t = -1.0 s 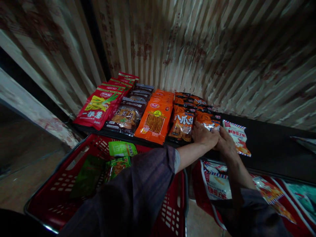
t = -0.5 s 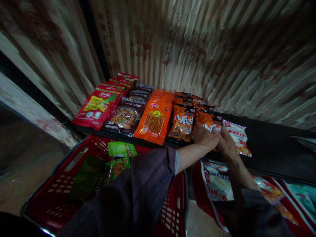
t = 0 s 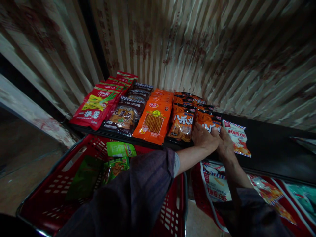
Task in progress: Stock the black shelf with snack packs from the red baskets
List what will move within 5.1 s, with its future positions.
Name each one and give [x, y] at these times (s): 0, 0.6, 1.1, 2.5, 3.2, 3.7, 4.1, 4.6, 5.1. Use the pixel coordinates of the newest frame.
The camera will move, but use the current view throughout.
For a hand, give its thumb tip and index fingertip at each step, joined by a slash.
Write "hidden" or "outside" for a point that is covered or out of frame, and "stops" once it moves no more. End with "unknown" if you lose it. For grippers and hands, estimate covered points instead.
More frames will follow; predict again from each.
left hand: [216, 130]/[197, 123] [215, 129]/[198, 121] [217, 130]/[202, 124] [151, 142]/[152, 124] [149, 140]/[150, 124] [153, 134]/[153, 117] [158, 132]/[155, 116] [157, 129]/[156, 115] [158, 129]/[155, 116]
right hand: [214, 127]/[211, 127] [215, 125]/[211, 126] [212, 128]/[220, 124] [154, 118]/[159, 117] [156, 118]/[163, 114] [158, 114]/[167, 108] [160, 112]/[170, 108] [160, 113]/[166, 110] [161, 112]/[169, 107]

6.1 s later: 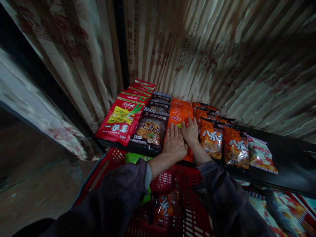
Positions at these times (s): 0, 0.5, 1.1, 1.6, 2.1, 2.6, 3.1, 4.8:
left hand: [185, 143]/[179, 128] [186, 143]/[179, 129] [185, 143]/[179, 129] [185, 143]/[179, 129] [185, 143]/[179, 129] [186, 143]/[180, 128] [187, 143]/[182, 128] [214, 131]/[206, 125]
right hand: [184, 123]/[188, 118] [181, 118]/[188, 114] [181, 119]/[186, 115] [180, 118]/[187, 114] [181, 118]/[186, 114] [178, 120]/[179, 118] [180, 121]/[182, 116] [211, 135]/[219, 128]

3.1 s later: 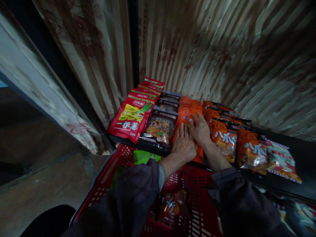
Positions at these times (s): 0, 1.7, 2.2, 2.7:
left hand: [196, 143]/[191, 127] [228, 132]/[218, 125] [222, 130]/[211, 123] [221, 132]/[211, 121]
right hand: [190, 120]/[191, 115] [223, 136]/[232, 129] [224, 131]/[228, 125] [223, 130]/[227, 126]

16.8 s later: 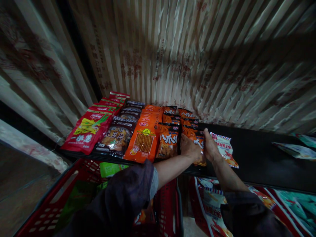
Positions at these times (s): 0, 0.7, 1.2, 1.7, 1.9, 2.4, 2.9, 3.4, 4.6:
left hand: [197, 146]/[182, 134] [194, 144]/[181, 131] [193, 142]/[182, 130] [193, 139]/[186, 130] [193, 140]/[186, 130] [193, 142]/[184, 130] [194, 173]/[187, 152] [163, 178]/[163, 156] [164, 165]/[163, 146]
right hand: [204, 129]/[197, 132] [211, 119]/[199, 120] [209, 117]/[197, 118] unknown

